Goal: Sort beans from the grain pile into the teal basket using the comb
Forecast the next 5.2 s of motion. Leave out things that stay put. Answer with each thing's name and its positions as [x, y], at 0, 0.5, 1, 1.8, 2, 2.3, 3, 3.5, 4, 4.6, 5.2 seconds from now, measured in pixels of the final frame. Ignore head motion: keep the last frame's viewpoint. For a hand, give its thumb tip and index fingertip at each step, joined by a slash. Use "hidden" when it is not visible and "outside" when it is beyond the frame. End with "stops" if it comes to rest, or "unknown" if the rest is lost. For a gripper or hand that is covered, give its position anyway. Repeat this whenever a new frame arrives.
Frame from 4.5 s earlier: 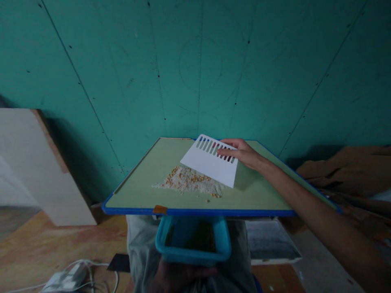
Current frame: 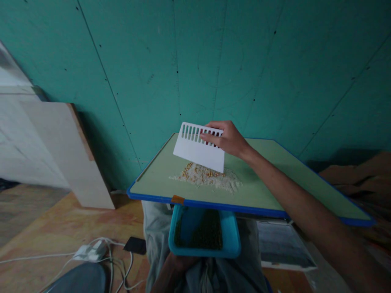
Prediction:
white slotted plastic comb: [200, 146] [213, 145] [203, 145] [191, 159] [191, 160] [190, 162] [193, 166] [196, 158] [199, 155] [201, 162] [208, 163]
teal plastic basket: [198, 230] [190, 224] stops
right hand: [201, 139]/[201, 140] [214, 136]/[212, 131] [206, 139]/[207, 138] [196, 152]/[195, 150] [196, 153]/[194, 150] [195, 154]/[193, 151] [200, 159]/[197, 156] [200, 151]/[199, 146] [198, 145]/[200, 143] [197, 149]/[200, 150] [200, 151]/[202, 151]

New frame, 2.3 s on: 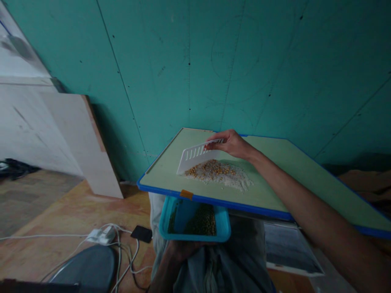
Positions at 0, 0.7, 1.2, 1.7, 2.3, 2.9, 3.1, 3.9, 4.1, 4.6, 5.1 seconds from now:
white slotted plastic comb: [200, 156] [204, 161] [207, 153] [211, 149] [212, 157] [220, 159] [220, 159] [223, 162] [223, 163] [223, 159] [244, 172]
right hand: [206, 149]/[204, 145] [212, 154]/[208, 150] [212, 145]/[211, 140] [211, 139]/[212, 137] [209, 143]/[211, 144] [212, 146]/[213, 145] [213, 146]/[214, 146] [216, 148]/[215, 147] [215, 149]/[216, 149] [218, 144]/[217, 144] [243, 157]/[243, 157]

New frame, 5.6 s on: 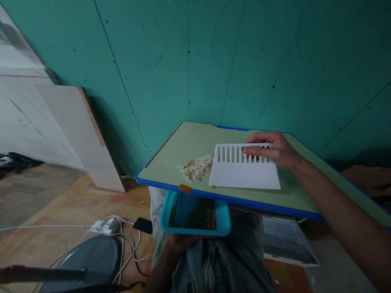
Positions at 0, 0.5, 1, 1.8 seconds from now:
white slotted plastic comb: [244, 166] [233, 163] [230, 166] [229, 169]
right hand: [245, 151]/[245, 151] [237, 147]/[236, 147] [233, 151]/[232, 150] [232, 154]/[232, 153]

